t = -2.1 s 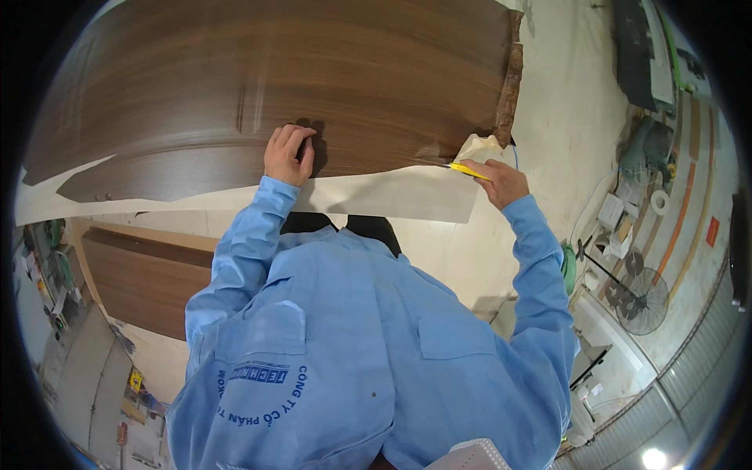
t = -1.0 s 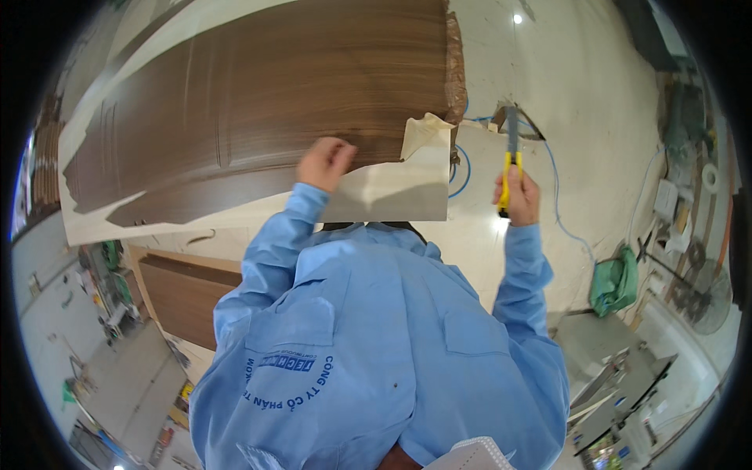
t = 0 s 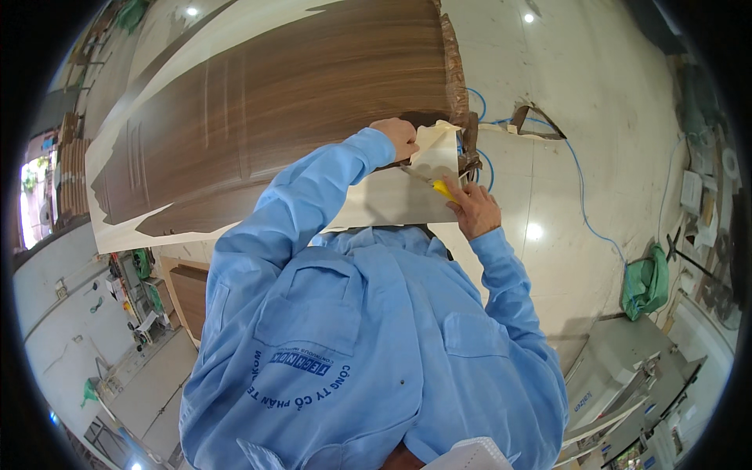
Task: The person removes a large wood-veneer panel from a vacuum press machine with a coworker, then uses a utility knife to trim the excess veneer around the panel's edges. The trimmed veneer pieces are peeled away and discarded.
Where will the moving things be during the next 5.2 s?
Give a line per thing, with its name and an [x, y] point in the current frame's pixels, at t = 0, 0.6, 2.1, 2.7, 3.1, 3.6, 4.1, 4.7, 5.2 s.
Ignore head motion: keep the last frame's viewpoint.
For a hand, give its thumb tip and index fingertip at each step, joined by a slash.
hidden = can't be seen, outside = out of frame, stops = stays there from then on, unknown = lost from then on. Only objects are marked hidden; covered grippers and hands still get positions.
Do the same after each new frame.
yellow utility knife: [438, 186] [453, 178] [444, 172] [446, 172] [445, 169] [444, 168] [452, 178] [443, 152] [452, 163]
long brown veneer strip: [430, 141] [431, 130] [399, 155] [403, 157] [402, 155] [403, 156] [402, 155] [404, 157] [409, 153]
left hand: [417, 150]/[406, 147] [426, 138]/[416, 141] [407, 159]/[399, 157] [405, 160]/[400, 158] [405, 160]/[400, 158] [406, 160]/[403, 158] [405, 158]/[397, 160] [411, 163]/[395, 159] [404, 151]/[396, 157]
right hand: [451, 205]/[447, 177] [460, 195]/[463, 181] [448, 186]/[461, 189] [447, 183]/[459, 185] [446, 181]/[459, 182] [444, 183]/[459, 181] [455, 192]/[464, 197] [444, 160]/[435, 172] [454, 166]/[442, 167]

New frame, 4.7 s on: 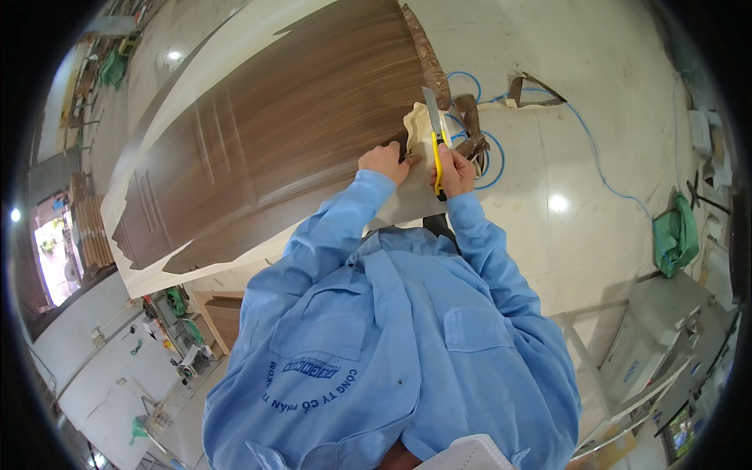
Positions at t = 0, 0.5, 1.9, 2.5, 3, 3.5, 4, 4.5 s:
yellow utility knife: [437, 141] [448, 150] [389, 126] [375, 129] stops
long brown veneer strip: [402, 154] [406, 149] [253, 230] [265, 234] [283, 181] [286, 230] [325, 193] [172, 268]
left hand: [410, 158]/[394, 158] [401, 147]/[394, 155] [230, 236]/[238, 241] [259, 253]/[257, 250] [241, 225]/[235, 212] [243, 238]/[233, 219] [231, 251]/[218, 225] [221, 252]/[211, 227]
right hand: [440, 148]/[435, 162] [451, 152]/[440, 156] [384, 174]/[390, 149] [372, 183]/[370, 159] [289, 207]/[284, 185] [288, 219]/[284, 205] [320, 191]/[330, 190] [166, 269]/[167, 263]

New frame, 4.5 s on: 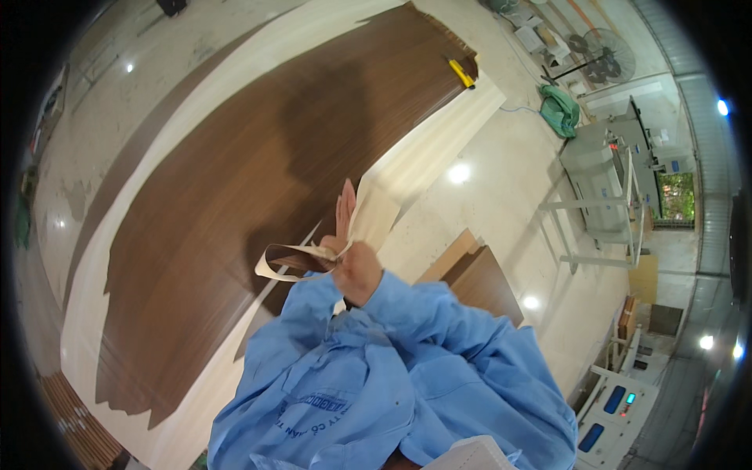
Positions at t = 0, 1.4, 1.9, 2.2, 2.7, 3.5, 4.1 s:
long brown veneer strip: [341, 244] [227, 458] [190, 397] [175, 363] [166, 311] [222, 269] [220, 277]
right hand: [316, 268]/[313, 255] [402, 147]/[423, 136] [392, 151]/[409, 140] [288, 296]/[283, 292] [305, 308]/[299, 306] [342, 264]/[343, 263] [331, 280]/[327, 278]

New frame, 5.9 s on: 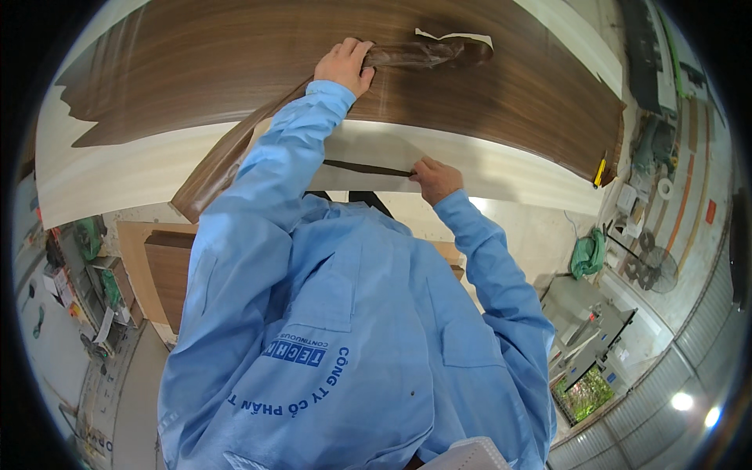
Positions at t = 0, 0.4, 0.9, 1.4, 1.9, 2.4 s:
long brown veneer strip: [329, 70] [325, 76] [322, 90] stops
left hand: [370, 67]/[372, 43] [375, 66]/[378, 41] [400, 182]/[407, 170] [405, 176]/[410, 172] [404, 178]/[407, 177] [371, 117]/[370, 110]

